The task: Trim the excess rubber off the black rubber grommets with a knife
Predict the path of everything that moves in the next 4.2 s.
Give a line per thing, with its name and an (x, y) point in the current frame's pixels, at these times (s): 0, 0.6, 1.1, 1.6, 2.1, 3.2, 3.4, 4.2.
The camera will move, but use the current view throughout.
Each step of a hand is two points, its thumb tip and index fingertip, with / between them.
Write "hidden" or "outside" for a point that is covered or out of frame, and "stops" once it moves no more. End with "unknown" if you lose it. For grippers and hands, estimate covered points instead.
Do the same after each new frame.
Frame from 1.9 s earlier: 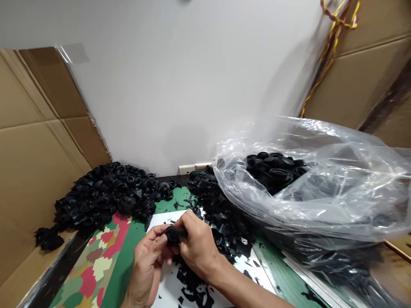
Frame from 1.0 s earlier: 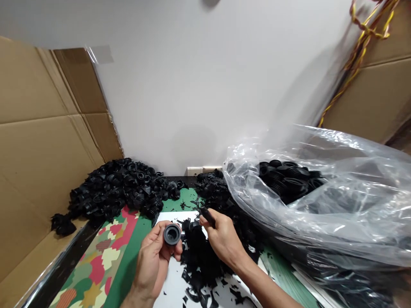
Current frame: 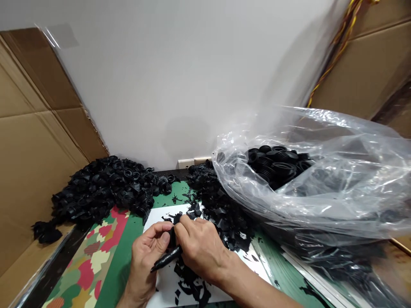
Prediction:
black trimming knife: (170, 257) (206, 206) (181, 242) (174, 239) (198, 212) (184, 220) (196, 211) (180, 225)
ribbed black rubber grommet: (172, 237) (164, 236) (169, 237) (170, 236) (164, 235) (168, 238) (164, 235) (172, 238)
left hand: (170, 232)/(171, 228) (163, 228)/(169, 228) (166, 230)/(169, 227) (168, 235)/(170, 227) (162, 228)/(167, 228) (165, 229)/(169, 226) (163, 228)/(167, 227) (169, 230)/(172, 233)
right hand: (182, 231)/(176, 237) (198, 205)/(201, 215) (180, 230)/(173, 231) (182, 229)/(179, 230) (188, 210)/(193, 221) (178, 236)/(174, 232) (184, 225)/(179, 223) (179, 233)/(180, 237)

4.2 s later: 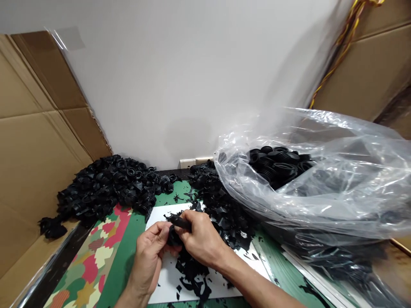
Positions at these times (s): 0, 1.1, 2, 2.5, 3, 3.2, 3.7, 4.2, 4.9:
black trimming knife: (182, 222) (185, 218) (204, 202) (203, 201) (173, 235) (170, 239) (204, 201) (189, 221) (188, 215)
ribbed black rubber grommet: (174, 234) (174, 233) (164, 231) (166, 232) (170, 231) (172, 233) (166, 232) (168, 234) (173, 238)
left hand: (171, 226)/(174, 230) (170, 226)/(172, 225) (162, 222)/(165, 225) (163, 223)/(166, 223) (170, 230)/(170, 225) (172, 229)/(173, 225) (164, 223)/(169, 224) (165, 225)/(169, 224) (169, 227)/(173, 226)
right hand: (180, 230)/(182, 234) (183, 231)/(180, 231) (192, 209)/(191, 211) (190, 209)/(191, 214) (183, 233)/(176, 230) (181, 232)/(177, 232) (197, 203)/(199, 210) (185, 223)/(183, 228) (190, 221)/(188, 221)

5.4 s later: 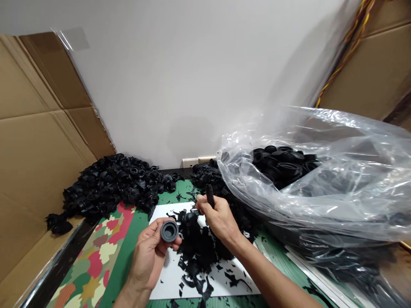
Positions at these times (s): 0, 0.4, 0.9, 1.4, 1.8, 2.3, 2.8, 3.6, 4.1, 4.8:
black trimming knife: (211, 198) (223, 193) (217, 201) (206, 208) (190, 223) (196, 224) (197, 222) (203, 219) (213, 211) (201, 218)
ribbed black rubber grommet: (169, 231) (169, 233) (167, 230) (168, 230) (168, 229) (169, 233) (167, 237) (170, 239) stops
left hand: (167, 221)/(173, 222) (166, 222)/(171, 223) (168, 223)/(172, 222) (162, 219)/(169, 221) (173, 234)/(167, 220) (174, 235)/(169, 223) (171, 233)/(171, 227) (173, 238)/(177, 233) (174, 239)/(178, 236) (174, 238)/(177, 233)
right hand: (198, 194)/(199, 210) (211, 189)/(198, 203) (199, 196)/(191, 210) (190, 202)/(194, 222) (168, 235)/(176, 235) (173, 233)/(181, 239) (178, 226)/(185, 234) (182, 229)/(181, 226) (193, 211)/(190, 213) (184, 226)/(183, 225)

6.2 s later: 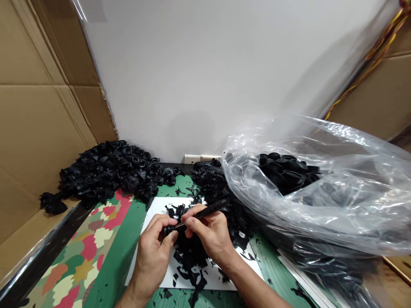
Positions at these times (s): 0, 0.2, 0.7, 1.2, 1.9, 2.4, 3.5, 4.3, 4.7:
black trimming knife: (205, 212) (205, 228) (210, 207) (204, 213) (216, 202) (204, 215) (206, 203) (194, 214) (193, 213)
ribbed black rubber grommet: (170, 232) (171, 232) (170, 228) (172, 230) (173, 230) (170, 233) (165, 223) (175, 222) (170, 223)
left hand: (174, 229)/(177, 226) (176, 230)/(178, 227) (173, 229)/(172, 220) (176, 231)/(172, 224) (176, 232)/(173, 225) (176, 232)/(175, 227) (170, 219)/(164, 215) (178, 228)/(175, 213) (173, 226)/(167, 213)
right hand: (185, 218)/(184, 222) (188, 218)/(184, 223) (196, 208)/(191, 210) (187, 218)/(184, 220) (204, 203)/(196, 210) (187, 222)/(183, 222) (193, 210)/(188, 212) (180, 220)/(185, 228) (178, 219)/(184, 227)

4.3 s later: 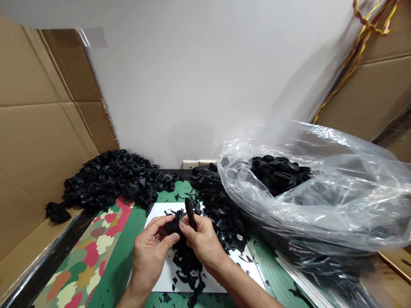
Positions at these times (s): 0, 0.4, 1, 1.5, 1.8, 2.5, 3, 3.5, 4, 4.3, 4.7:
black trimming knife: (191, 217) (190, 217) (191, 214) (192, 209) (193, 208) (197, 203) (212, 185) (299, 170) (253, 182) (231, 209) (222, 209)
ribbed black rubber grommet: (173, 226) (169, 227) (170, 226) (176, 225) (169, 226) (179, 219) hidden hidden hidden hidden hidden
black rubber grommet with ragged flash: hidden hidden hidden hidden hidden hidden hidden (189, 226) (196, 208) (182, 210) (182, 214)
left hand: (177, 232)/(174, 218) (172, 230)/(166, 218) (170, 228)/(166, 218) (176, 227)/(179, 226) (171, 226)/(170, 226) (178, 204)/(178, 223) (185, 198)/(181, 212) (190, 210)/(192, 216) (201, 213)/(200, 207) (187, 219)/(187, 209) (190, 219)/(189, 211)
right hand: (178, 224)/(184, 231) (176, 223)/(182, 231) (177, 220)/(184, 230) (179, 216)/(191, 225) (179, 215)/(181, 224) (184, 218)/(192, 220) (226, 191)/(222, 190) (276, 169)/(268, 166) (236, 179)/(222, 179) (210, 204)/(205, 204) (201, 206)/(200, 209)

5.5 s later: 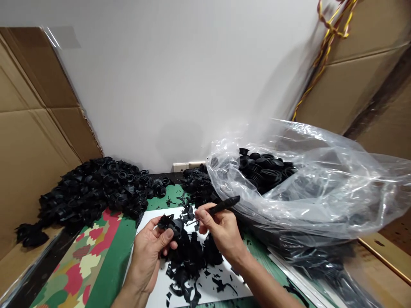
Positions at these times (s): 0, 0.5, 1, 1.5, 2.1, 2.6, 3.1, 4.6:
black trimming knife: (217, 209) (207, 229) (226, 197) (198, 217) (197, 215) (194, 215) (210, 204) (198, 213)
black rubber grommet with ragged flash: (171, 228) (171, 228) (182, 235) (179, 232) (182, 229) (178, 235) (197, 254) (178, 235)
left hand: (176, 227)/(168, 219) (177, 227)/(169, 223) (187, 237)/(176, 224) (189, 242)/(177, 219) (188, 234)/(179, 233) (189, 235)/(186, 245) (193, 246)/(190, 260) (177, 233)/(171, 232)
right hand: (199, 209)/(198, 218) (188, 231)/(184, 234) (209, 199)/(206, 206) (187, 226)/(186, 226) (188, 220)/(188, 227) (187, 221)/(188, 228) (203, 205)/(203, 213) (185, 214)/(187, 227)

